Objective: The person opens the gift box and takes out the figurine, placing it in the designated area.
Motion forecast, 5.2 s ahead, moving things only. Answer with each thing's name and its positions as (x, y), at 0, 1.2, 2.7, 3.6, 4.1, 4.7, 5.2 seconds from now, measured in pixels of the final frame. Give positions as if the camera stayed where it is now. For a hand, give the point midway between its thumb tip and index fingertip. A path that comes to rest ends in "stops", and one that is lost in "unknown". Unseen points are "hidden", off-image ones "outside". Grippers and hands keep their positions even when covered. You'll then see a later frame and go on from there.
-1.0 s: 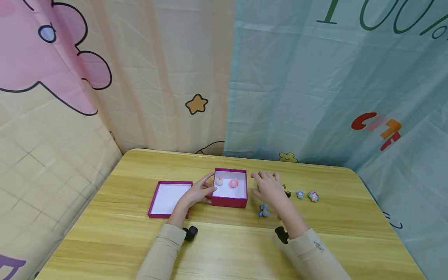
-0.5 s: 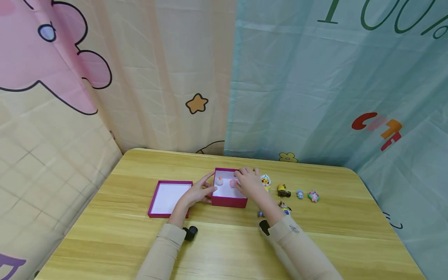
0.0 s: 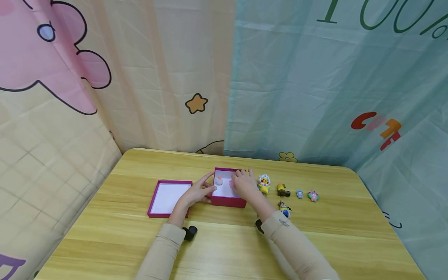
small pink duck figurine: (233, 184) (230, 185) (229, 185) (230, 182) (241, 181) (265, 187) (286, 196)
right hand: (231, 183) (227, 184) (226, 184) (227, 180) (239, 181) (265, 188) (286, 196)

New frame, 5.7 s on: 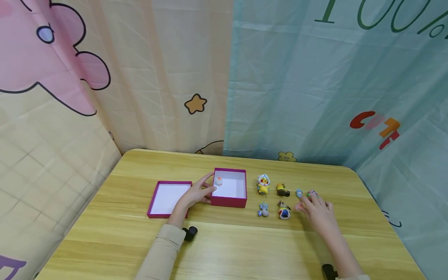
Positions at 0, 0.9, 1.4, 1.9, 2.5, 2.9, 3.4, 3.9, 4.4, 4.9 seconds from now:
right hand: (299, 204) (302, 213) (302, 213) (301, 213) (279, 189) (249, 178) (224, 181) (218, 182) stops

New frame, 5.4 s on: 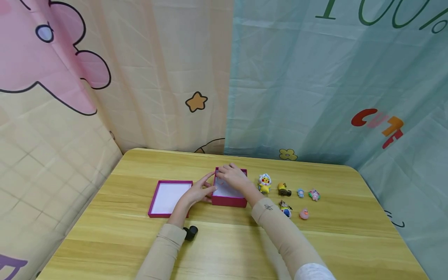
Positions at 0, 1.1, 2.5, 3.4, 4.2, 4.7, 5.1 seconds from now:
small white duck figurine: (219, 180) (221, 182) (223, 181) (239, 178) (273, 183) (299, 189) (319, 197)
right hand: (218, 179) (219, 178) (220, 179) (237, 177) (271, 184) (298, 188) (320, 195)

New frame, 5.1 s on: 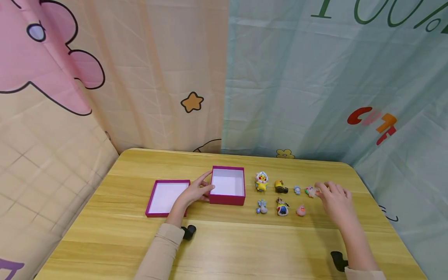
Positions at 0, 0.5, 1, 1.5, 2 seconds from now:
small white duck figurine: (315, 194) (325, 208) (320, 212) stops
right hand: (316, 192) (325, 206) (320, 211) stops

